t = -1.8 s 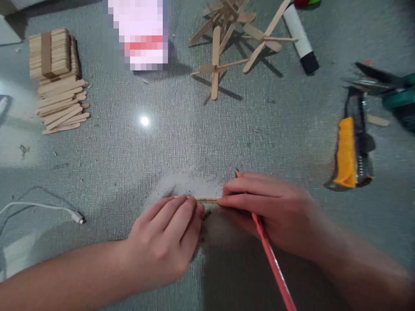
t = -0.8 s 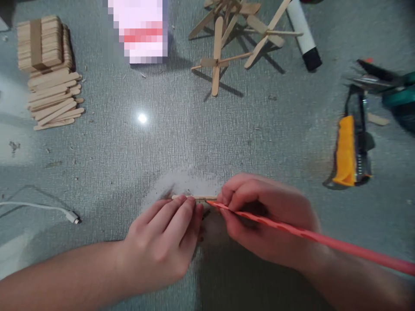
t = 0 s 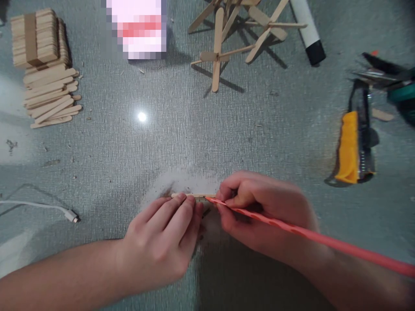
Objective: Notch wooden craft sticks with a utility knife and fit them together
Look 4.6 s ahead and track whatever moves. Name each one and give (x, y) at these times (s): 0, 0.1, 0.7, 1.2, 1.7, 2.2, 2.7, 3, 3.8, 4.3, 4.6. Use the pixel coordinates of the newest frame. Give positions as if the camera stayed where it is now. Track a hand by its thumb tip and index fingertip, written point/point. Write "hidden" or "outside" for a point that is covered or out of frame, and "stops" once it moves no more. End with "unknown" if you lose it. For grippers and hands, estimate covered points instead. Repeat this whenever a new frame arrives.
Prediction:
red pencil: (318, 238) (318, 237) (316, 234) (317, 233) (318, 231) (316, 233) (314, 230) stops

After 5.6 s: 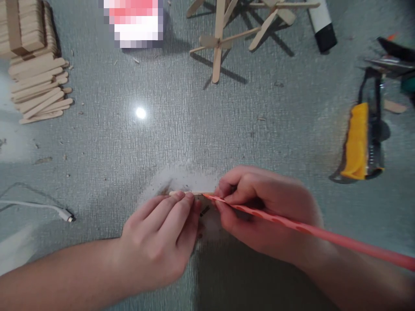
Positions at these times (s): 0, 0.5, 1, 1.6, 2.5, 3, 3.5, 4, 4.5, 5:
red pencil: (318, 232) (317, 232) (316, 231) (314, 229) (311, 224) (313, 225) (316, 231) (313, 230) (317, 229) (315, 237)

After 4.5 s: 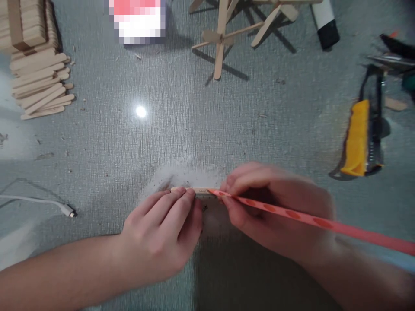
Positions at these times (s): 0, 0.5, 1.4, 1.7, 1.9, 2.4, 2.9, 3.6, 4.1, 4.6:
red pencil: (318, 222) (316, 231) (316, 227) (313, 224) (313, 225) (307, 223) (305, 226) (314, 227) (322, 233) (251, 123)
left hand: (196, 215)/(201, 205) (195, 217)/(199, 205) (196, 216)/(201, 204) (194, 215)/(201, 203) (195, 217)/(201, 205) (194, 217)/(201, 205) (194, 217)/(202, 202) (195, 217)/(200, 204) (195, 223)/(197, 205) (191, 229)/(196, 206)
right hand: (225, 192)/(237, 204) (221, 198)/(238, 212) (223, 194)/(241, 208) (223, 194)/(243, 207) (223, 193)/(241, 207) (224, 195)/(242, 209) (224, 197)/(241, 210) (223, 196)/(240, 211) (239, 182)/(240, 191) (239, 171)/(241, 149)

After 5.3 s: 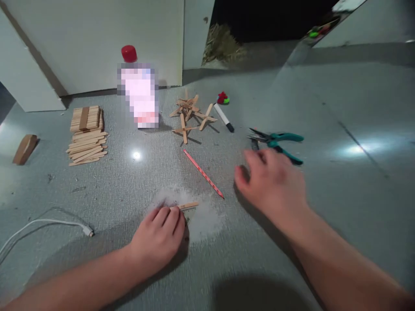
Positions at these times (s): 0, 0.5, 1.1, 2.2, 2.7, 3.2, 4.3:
yellow and black utility knife: (257, 149) (253, 186) (204, 222) (221, 201) (216, 201) (205, 200) (191, 204)
wooden craft stick: (184, 206) (175, 195) (175, 196) (174, 191) (171, 204) (172, 198) (172, 199)
left hand: (178, 225)/(182, 214) (164, 207)/(170, 206) (173, 212)/(174, 206) (176, 201)/(187, 193) (175, 193)/(172, 185) (165, 190)/(169, 197) (168, 191)/(169, 201)
right hand: (240, 167)/(243, 160) (239, 182)/(245, 166) (191, 213)/(185, 204) (199, 194)/(194, 191) (197, 194)/(189, 192) (189, 198)/(183, 196) (184, 202)/(175, 200)

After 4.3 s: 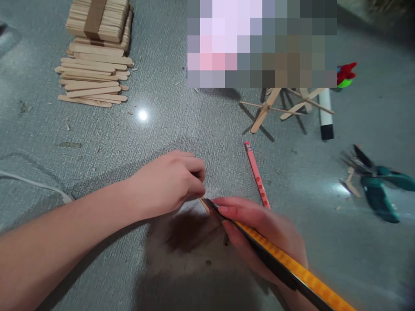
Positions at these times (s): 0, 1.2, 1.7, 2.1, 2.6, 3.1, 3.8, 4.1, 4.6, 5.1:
yellow and black utility knife: (276, 257) (273, 258) (263, 262) (262, 271) (260, 270) (261, 268) (267, 269) (281, 268) (272, 267) (266, 271)
left hand: (202, 190)/(196, 202) (202, 190)/(193, 204) (198, 190)/(192, 203) (192, 191)/(194, 205) (186, 193)/(191, 204) (186, 191)/(192, 203) (187, 190)/(195, 202) (189, 193)/(192, 202) (185, 192)/(192, 204) (186, 196)/(188, 210)
right hand: (225, 216)/(217, 214) (224, 218)/(215, 215) (219, 220)/(216, 224) (216, 224)/(213, 229) (218, 223)/(218, 232) (220, 223)/(218, 231) (223, 224)/(220, 231) (229, 225)/(223, 224) (222, 221)/(217, 222) (220, 223)/(218, 233)

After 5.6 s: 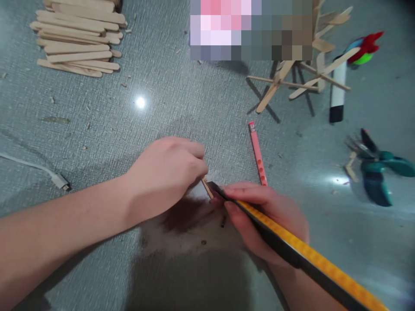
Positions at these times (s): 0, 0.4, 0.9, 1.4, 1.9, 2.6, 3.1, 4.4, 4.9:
yellow and black utility knife: (290, 246) (280, 256) (296, 257) (277, 243) (280, 243) (278, 248) (267, 250) (303, 247) (349, 250)
left hand: (197, 169)/(196, 183) (203, 173)/(199, 185) (190, 233)/(204, 203) (184, 254)/(211, 205) (187, 254)/(211, 204) (188, 253)/(211, 202) (190, 260)/(210, 199) (188, 256)/(217, 201) (206, 207)/(208, 199)
right hand: (226, 199)/(223, 198) (228, 210)/(221, 209) (230, 209)/(223, 205) (227, 207)/(220, 203) (228, 205)/(220, 201) (226, 206)/(218, 201) (219, 205)/(216, 206) (239, 206)/(234, 197) (269, 197)/(266, 187)

